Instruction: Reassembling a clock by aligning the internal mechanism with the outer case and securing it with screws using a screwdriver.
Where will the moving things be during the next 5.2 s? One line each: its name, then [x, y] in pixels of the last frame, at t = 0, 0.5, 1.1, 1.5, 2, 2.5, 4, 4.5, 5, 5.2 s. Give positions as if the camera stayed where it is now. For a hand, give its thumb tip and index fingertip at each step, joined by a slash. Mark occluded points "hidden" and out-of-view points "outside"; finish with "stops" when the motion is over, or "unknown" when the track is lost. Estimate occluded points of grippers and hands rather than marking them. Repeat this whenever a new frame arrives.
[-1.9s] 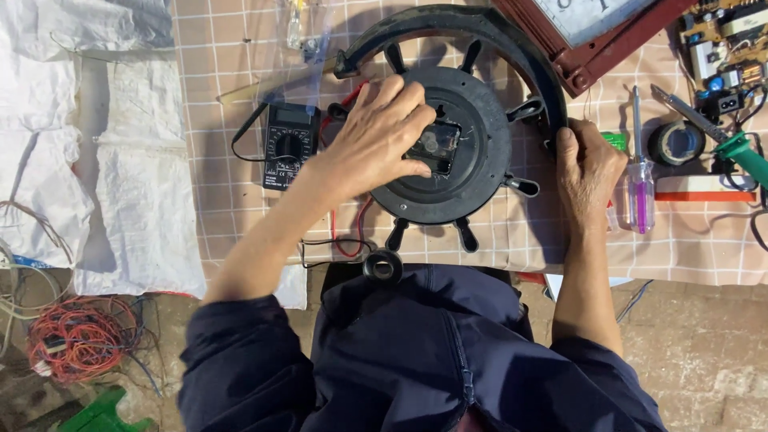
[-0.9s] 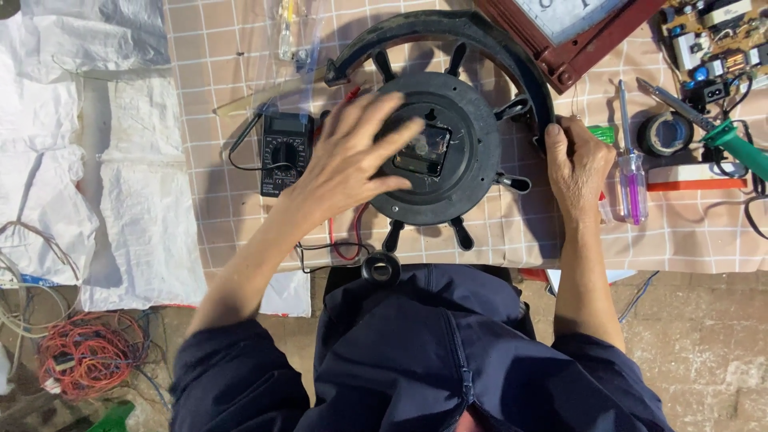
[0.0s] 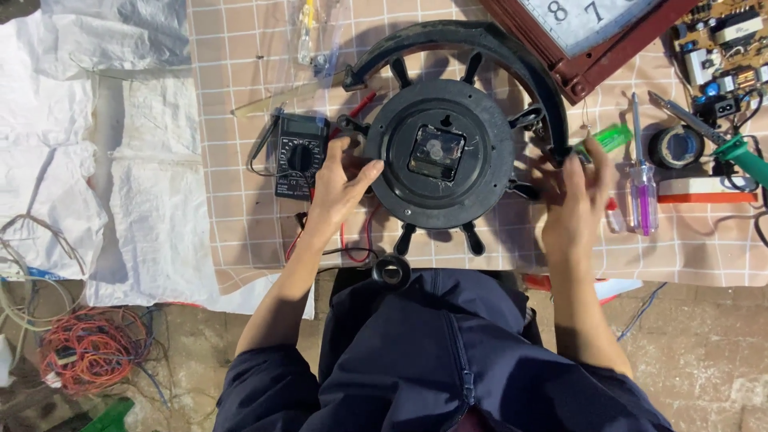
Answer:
ship-wheel clock with anchor frame: [439, 154] [438, 155] [432, 145] [432, 142] [433, 140] [431, 139] [504, 113] [443, 128] [435, 152] [432, 153]
brown clock bezel ring: hidden hidden hidden hidden hidden hidden hidden [484, 128] [466, 151] [459, 156]
left hand: [380, 164]/[354, 142] [387, 168]/[356, 152] [387, 161]/[371, 155] [380, 165]/[358, 153] [389, 164]/[356, 140] [435, 113]/[403, 60] [436, 81]/[410, 20] [365, 129]/[409, 131] [390, 178]/[400, 166] [383, 197]/[393, 191]
right hand: [576, 160]/[585, 155] [504, 216]/[500, 191] [518, 201]/[503, 184] [487, 191]/[476, 192] [487, 179]/[477, 180] [472, 186]/[472, 174] [493, 149]/[522, 130] [431, 193]/[409, 166] [432, 210]/[409, 182] [430, 212]/[407, 185]

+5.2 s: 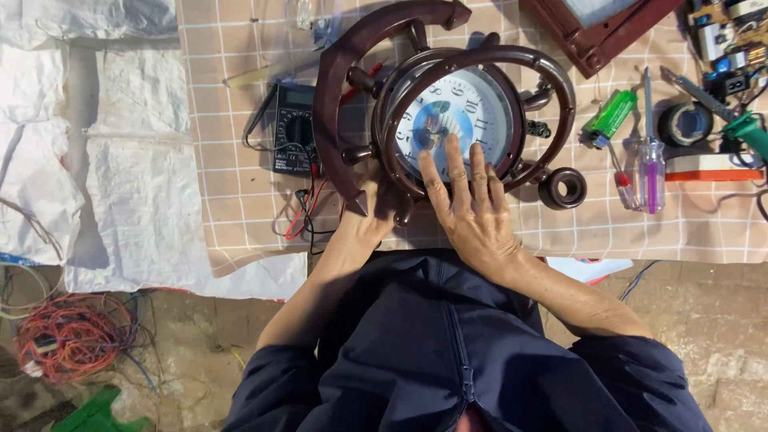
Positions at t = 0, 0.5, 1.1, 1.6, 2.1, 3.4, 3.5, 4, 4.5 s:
brown clock bezel ring: [480, 124] [464, 114] [452, 121] [449, 110] [449, 113] [451, 115] [454, 114] [457, 116] [459, 117]
left hand: [391, 171]/[400, 165] [354, 205]/[368, 200] [397, 115]/[380, 86] [393, 90]/[385, 65] [390, 86]/[383, 68] [396, 115]/[377, 98] [388, 107]/[376, 101] [392, 104]/[379, 101] [393, 104]/[385, 102]
right hand: [446, 184]/[424, 154] [445, 181]/[419, 155] [488, 171]/[484, 145] [513, 121]/[528, 95] [516, 118]/[529, 93] [525, 114]/[529, 86] [525, 102]/[529, 82] [528, 95]/[535, 108] [527, 92]/[541, 90]

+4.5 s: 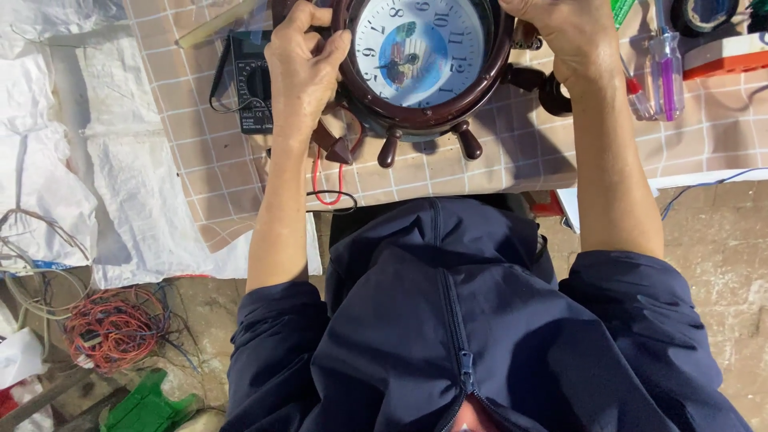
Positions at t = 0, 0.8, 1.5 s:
ship-wheel clock with anchor frame: [420, 50] [417, 46] [414, 35]
left hand: [346, 32]/[337, 31] [347, 39]/[337, 19] [349, 29]/[336, 0]
right hand: outside [496, 9]/outside [509, 17]/outside

